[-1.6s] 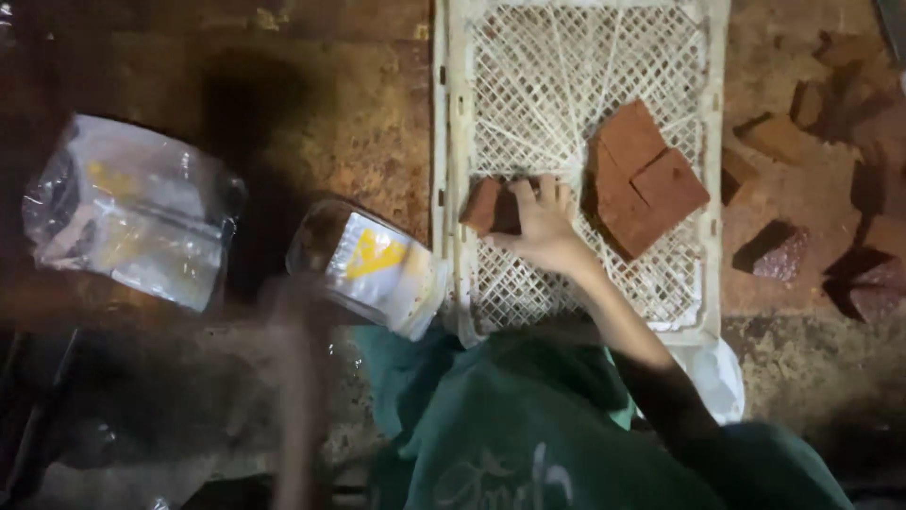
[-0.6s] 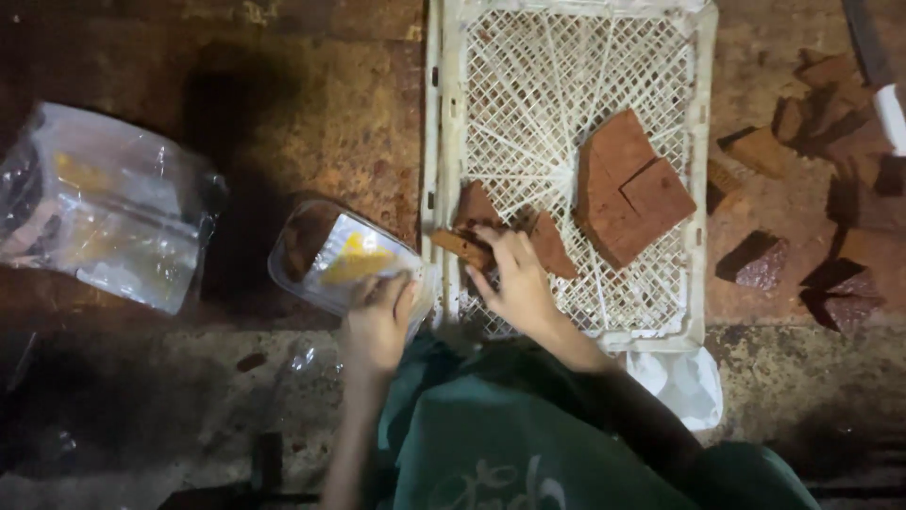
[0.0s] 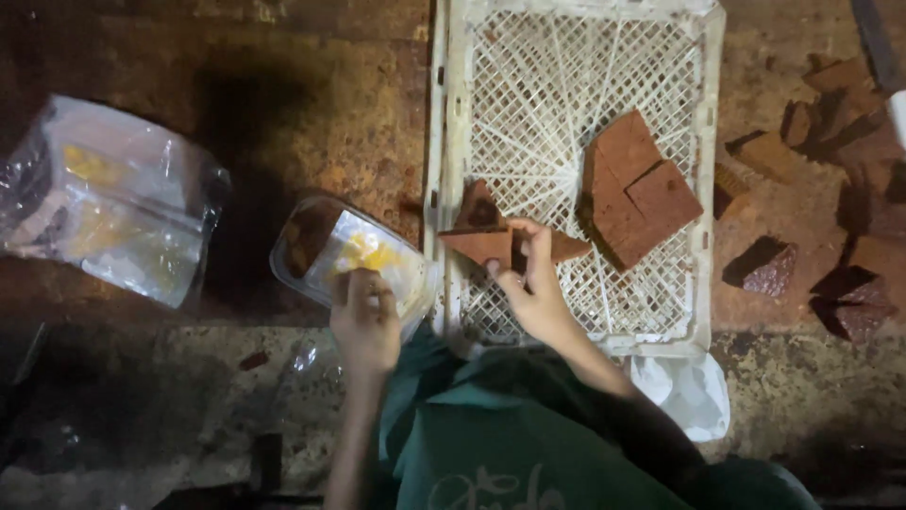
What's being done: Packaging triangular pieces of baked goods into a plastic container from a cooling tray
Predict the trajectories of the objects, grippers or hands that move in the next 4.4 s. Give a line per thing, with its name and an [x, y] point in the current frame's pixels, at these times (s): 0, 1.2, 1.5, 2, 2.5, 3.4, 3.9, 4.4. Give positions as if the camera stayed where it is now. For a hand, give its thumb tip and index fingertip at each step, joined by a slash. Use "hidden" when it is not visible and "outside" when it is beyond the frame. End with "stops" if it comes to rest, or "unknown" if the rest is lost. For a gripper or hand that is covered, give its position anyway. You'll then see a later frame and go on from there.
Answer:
triangular brown cake slice: [478, 207] [478, 207] [478, 207] [470, 224] [488, 235] [468, 232] hidden hidden
triangular brown cake slice: [565, 246] [565, 246] [565, 246] [565, 246] [565, 246] [565, 246] [565, 246] [507, 234]
clear wrapper with yellow logo: [368, 261] [475, 262] hidden hidden hidden hidden hidden hidden
clear wrapper with yellow logo: hidden [362, 261] [362, 261] [359, 263] [359, 259] [465, 257] hidden hidden
left hand: [383, 285]/[377, 276] [501, 324]/[527, 302] [425, 288]/[417, 267] [413, 278]/[391, 278] [393, 273]/[388, 279] [483, 303]/[504, 278] [416, 276]/[402, 285] [423, 278]/[395, 297]
right hand: [486, 265]/[503, 224] [488, 268]/[495, 224] [633, 168]/[707, 105] [467, 235]/[497, 199] [495, 256]/[505, 225] [477, 263]/[492, 230] [544, 236]/[554, 198] [520, 235]/[534, 205]

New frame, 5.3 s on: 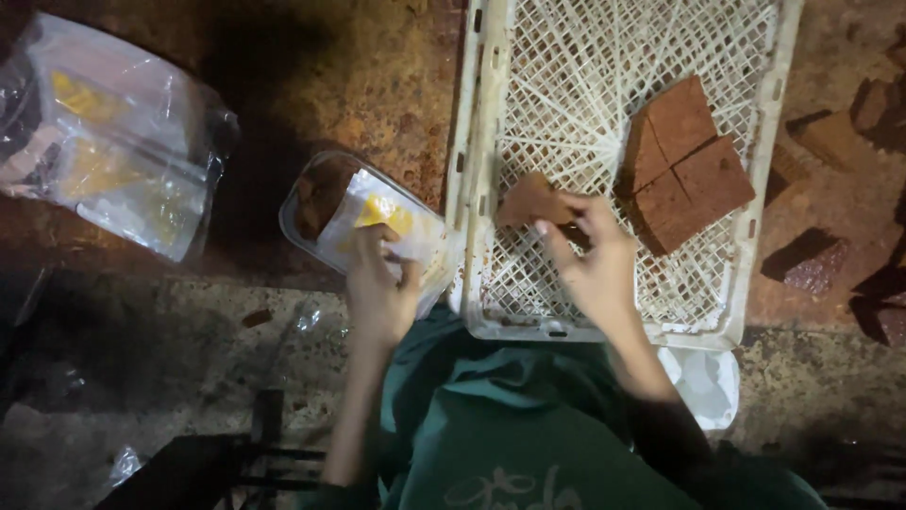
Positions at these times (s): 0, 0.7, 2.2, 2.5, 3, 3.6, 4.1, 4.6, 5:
triangular brown cake slice: [532, 204] [508, 204] hidden hidden hidden hidden hidden hidden hidden
triangular brown cake slice: hidden hidden [505, 246] [471, 254] [483, 224] hidden hidden hidden hidden
triangular brown cake slice: hidden hidden hidden hidden hidden [492, 243] [530, 214] [525, 210] [436, 248]
clear wrapper with yellow logo: [382, 221] [505, 229] hidden hidden hidden hidden hidden hidden hidden
clear wrapper with yellow logo: hidden [383, 227] [383, 222] [377, 225] [492, 239] hidden hidden hidden hidden
left hand: [399, 252]/[392, 241] [514, 289]/[543, 254] [406, 255]/[397, 260] [399, 246]/[412, 234] [520, 311]/[548, 288] [443, 243]/[408, 266] [421, 267]/[417, 254] [410, 254]/[405, 231] [405, 263]/[406, 222]
right hand: [539, 227]/[558, 200] [509, 227]/[523, 190] [515, 249]/[526, 214] [479, 280]/[506, 245] [519, 235]/[504, 197] [492, 260]/[497, 229] [536, 236]/[543, 214] [525, 226]/[548, 203] [442, 281]/[445, 256]

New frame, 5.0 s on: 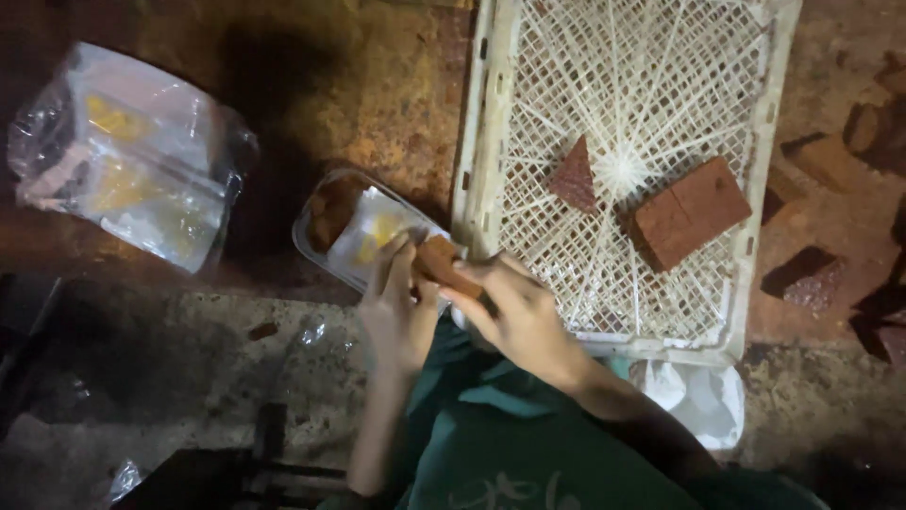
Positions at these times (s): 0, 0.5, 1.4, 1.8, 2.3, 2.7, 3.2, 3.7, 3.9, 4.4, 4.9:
triangular brown cake slice: [444, 265] [477, 264] [494, 275] [503, 255] [560, 241] hidden hidden hidden hidden hidden hidden
triangular brown cake slice: [573, 178] [573, 178] [573, 178] [573, 178] [573, 178] [573, 178] [578, 173] [499, 250] [445, 273] [521, 256] [500, 275]
clear wrapper with yellow logo: [382, 234] [411, 218] [423, 185] [432, 189] [580, 255] hidden hidden hidden hidden hidden hidden
left hand: [414, 279]/[415, 240] [447, 265]/[453, 224] [465, 267]/[471, 211] [474, 269]/[486, 222] [556, 330]/[580, 297] [445, 279]/[426, 288] [445, 275]/[407, 302] [410, 275]/[411, 258] [430, 282]/[421, 234] [415, 245]/[414, 227] [402, 254]/[404, 241]
right hand: [450, 296]/[453, 273] [450, 282]/[486, 233] [513, 303]/[499, 286] [535, 286]/[523, 274] [627, 227]/[624, 206] [622, 164]/[663, 114] [532, 210]/[557, 172] [522, 259]/[540, 230] [446, 312]/[437, 273] [569, 282]/[562, 273] [559, 303]/[553, 296]

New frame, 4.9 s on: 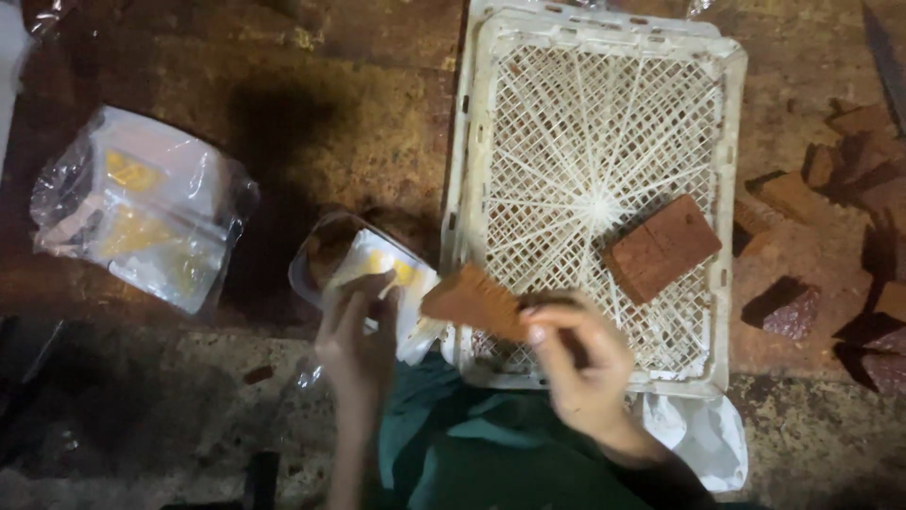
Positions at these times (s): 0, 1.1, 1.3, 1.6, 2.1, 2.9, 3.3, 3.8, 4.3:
triangular brown cake slice: [695, 238] [695, 238] [698, 236] [686, 230] [595, 262] hidden hidden hidden hidden
triangular brown cake slice: hidden hidden hidden hidden [619, 223] [619, 223] [612, 224] [572, 229] [521, 249]
left hand: [390, 287]/[392, 275] [422, 315]/[425, 314] [409, 300]/[395, 332] [405, 315]/[397, 311] [418, 304]/[432, 278] [438, 308]/[418, 279] [412, 290]/[378, 264] [428, 307]/[416, 313] [404, 309]/[406, 302]
right hand: [531, 328]/[526, 322] [705, 216]/[743, 207] [681, 232]/[735, 249] [664, 237]/[710, 231] [571, 300]/[622, 265] [823, 205]/outside [601, 240]/[629, 230] [548, 246]/[564, 235] [522, 266]/[535, 237]

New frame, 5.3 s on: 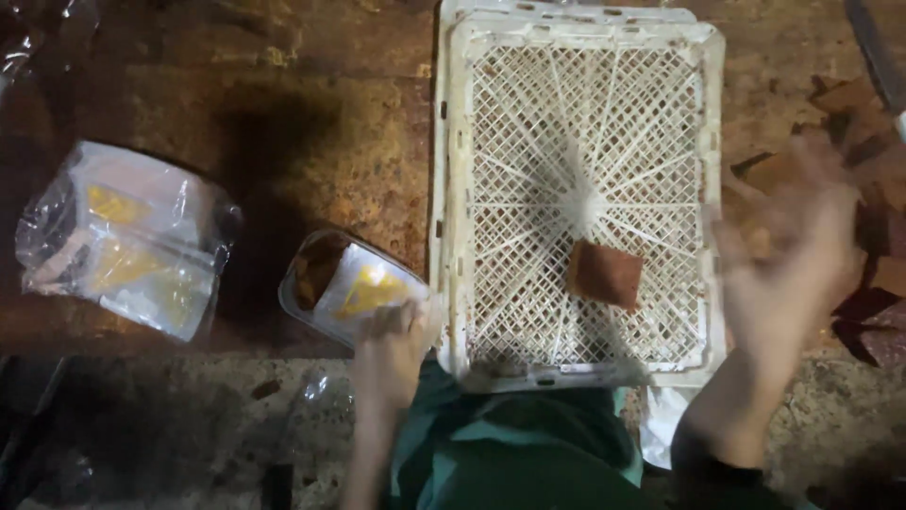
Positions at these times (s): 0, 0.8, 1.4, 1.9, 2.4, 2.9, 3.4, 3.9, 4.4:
triangular brown cake slice: [616, 271] [578, 235] [576, 208] [449, 293] [442, 275] [530, 224] [545, 233] [446, 303] [463, 266]
triangular brown cake slice: [590, 276] [553, 257] [500, 184] [369, 108] stops
clear wrapper with yellow logo: [371, 293] [376, 286] [370, 287] [374, 279] [373, 228] [377, 291] [374, 284] [372, 276] [391, 214]
left hand: [415, 325]/[413, 298] [386, 300]/[387, 305] [407, 303]/[412, 289] [413, 317]/[418, 262] [432, 301]/[421, 245] [356, 271]/[367, 271] [400, 296]/[415, 286] [403, 297]/[413, 258] [452, 295]/[439, 230]
right hand: [698, 212]/[752, 183] [564, 246]/[586, 219] [570, 227]/[580, 199] [455, 324]/[472, 291] [464, 309]/[453, 296] [557, 254]/[559, 242] [545, 248]/[570, 234] [457, 332]/[452, 304] [487, 299]/[475, 272]

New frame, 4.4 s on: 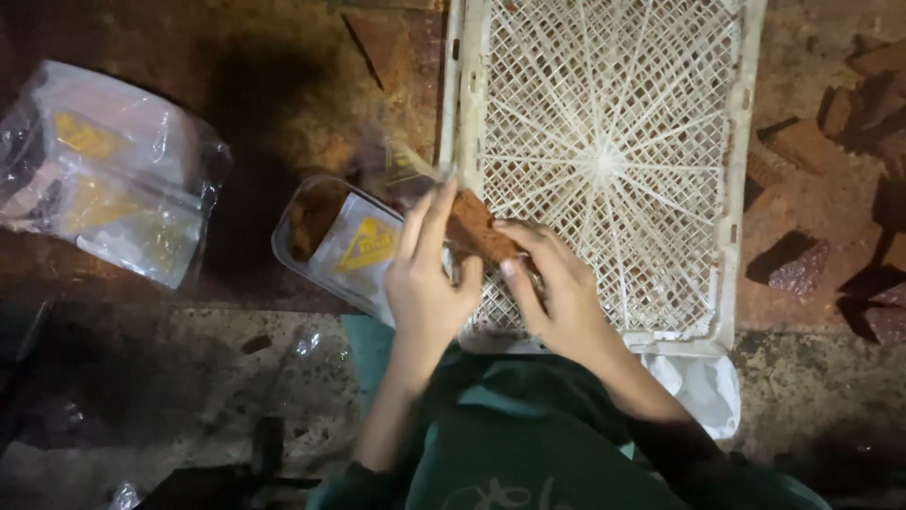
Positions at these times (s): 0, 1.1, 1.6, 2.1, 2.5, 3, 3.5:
triangular brown cake slice: [480, 228] [521, 204] hidden hidden hidden hidden hidden
triangular brown cake slice: [379, 45] hidden hidden hidden [427, 128] [427, 237] hidden
clear wrapper with yellow logo: [403, 167] [515, 215] hidden hidden hidden hidden hidden
clear wrapper with yellow logo: [362, 249] [362, 249] [362, 249] [374, 241] [373, 245] [415, 192] hidden
left hand: [465, 259]/[458, 186] [552, 270]/[580, 260] [417, 253]/[409, 240] [397, 265]/[393, 260] [389, 286]/[401, 255] [465, 277]/[464, 251] [344, 351]/[335, 325]
right hand: [504, 264]/[493, 235] [540, 239]/[571, 205] [866, 128]/[870, 117] unknown

